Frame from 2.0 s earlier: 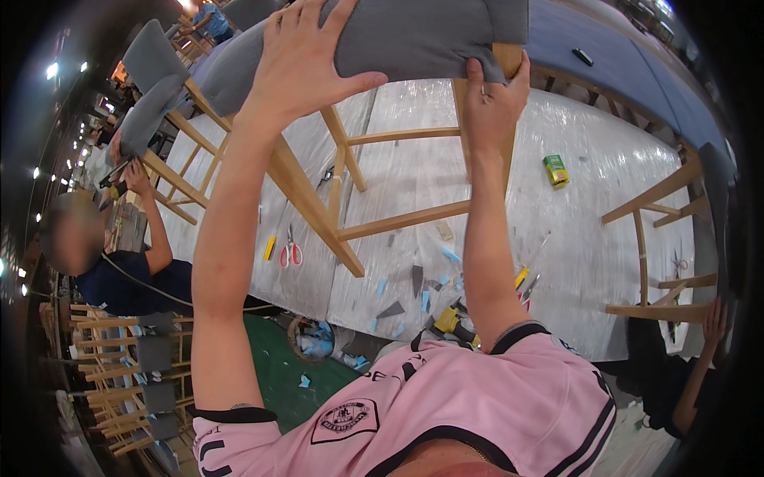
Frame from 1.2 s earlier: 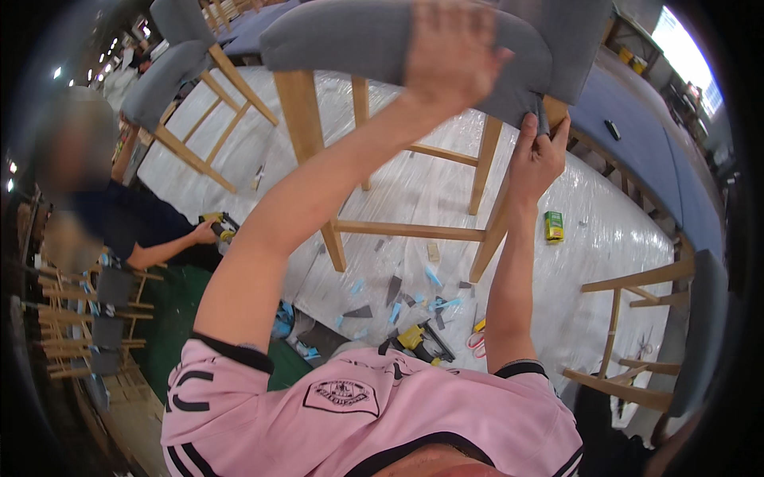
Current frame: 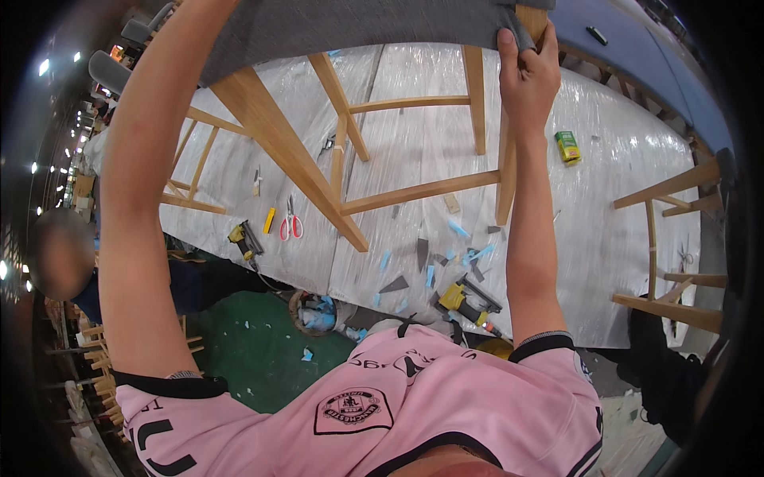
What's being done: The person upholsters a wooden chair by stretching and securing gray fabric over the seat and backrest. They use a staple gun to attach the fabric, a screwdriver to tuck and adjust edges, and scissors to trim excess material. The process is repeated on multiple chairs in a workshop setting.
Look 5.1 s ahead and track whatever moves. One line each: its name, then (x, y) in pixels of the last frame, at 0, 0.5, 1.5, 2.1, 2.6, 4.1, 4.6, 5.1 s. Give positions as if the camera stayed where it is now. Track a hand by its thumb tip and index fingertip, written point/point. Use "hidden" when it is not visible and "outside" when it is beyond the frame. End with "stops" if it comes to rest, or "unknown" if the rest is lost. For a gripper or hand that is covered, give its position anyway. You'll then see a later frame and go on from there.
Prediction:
yellow and black pneumatic staple gun: (467, 302) (467, 302) (469, 303) (501, 265) (424, 202) (355, 163) (285, 134) (268, 165)
left hand: outside (401, 11)/outside (411, 12)/outside (410, 23)/outside (391, 23)/outside (356, 38)/outside (333, 1)/outside (335, 34)/outside
right hand: (496, 36)/(510, 54) (505, 45)/(513, 53) (469, 295)/(461, 300) (494, 231)/(519, 218) (407, 131)/(428, 101) (381, 122)/(388, 95) (374, 97)/(381, 69) (362, 112)/(370, 87)

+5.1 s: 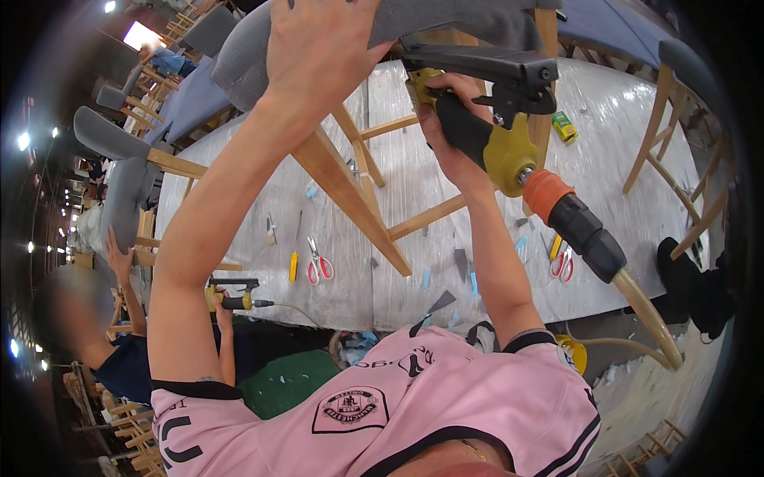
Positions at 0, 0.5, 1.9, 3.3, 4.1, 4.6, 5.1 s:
yellow and black pneumatic staple gun: (483, 117) (457, 97) (428, 142) (439, 157) (416, 128) (407, 133) (399, 148)
left hand: (382, 37)/outside (365, 4)/outside (352, 49)/outside (326, 66)/outside (315, 50)/outside (313, 62)/outside (254, 86)/(298, 0)
right hand: (421, 113)/(429, 85) (417, 105)/(420, 81) (392, 140)/(394, 110) (379, 146)/(384, 124) (363, 128)/(368, 106) (356, 133)/(358, 109) (352, 146)/(356, 127)

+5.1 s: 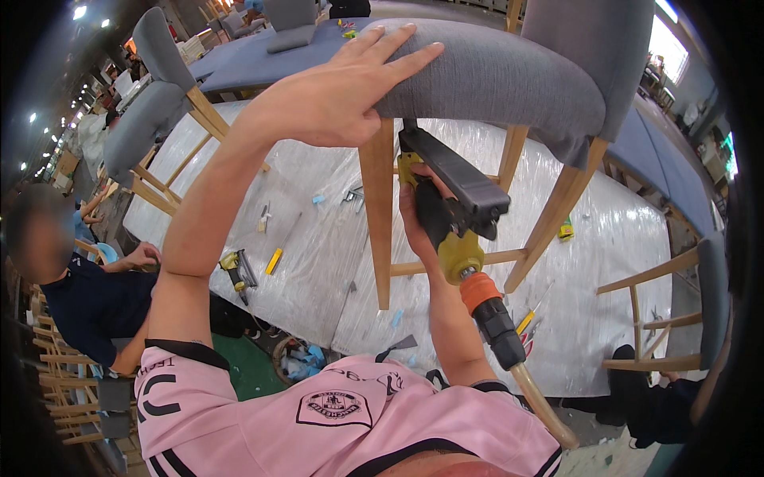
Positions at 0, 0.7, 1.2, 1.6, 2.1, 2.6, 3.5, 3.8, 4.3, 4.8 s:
yellow and black pneumatic staple gun: (446, 209) (484, 260) (573, 225) (565, 219) (571, 230) (568, 223) (558, 229) (566, 221) (556, 232) (540, 216)
left hand: (357, 98)/(438, 49) (577, 125)/(562, 61) (567, 137)/(594, 81) (560, 142)/(597, 93) (559, 142)/(592, 87) (546, 142)/(599, 98) (544, 136)/(586, 87) (534, 128)/(572, 67) (538, 139)/(600, 96) (532, 136)/(595, 94)
right hand: (408, 190)/(419, 175) (465, 249)/(473, 217) (549, 210)/(568, 192) (545, 206)/(563, 188) (555, 207)/(563, 192) (551, 202)/(556, 190) (557, 207)/(554, 172) (546, 200)/(554, 188) (537, 211)/(547, 192) (519, 207)/(535, 184)

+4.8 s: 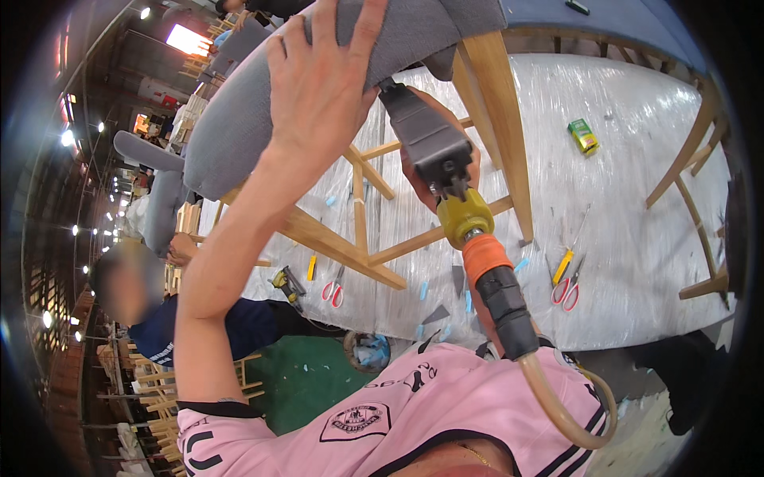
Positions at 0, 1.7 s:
yellow and black pneumatic staple gun: (437, 157) (416, 166)
left hand: (359, 83)/outside (341, 93)/(326, 14)
right hand: (402, 160)/(404, 127) (384, 168)/(381, 141)

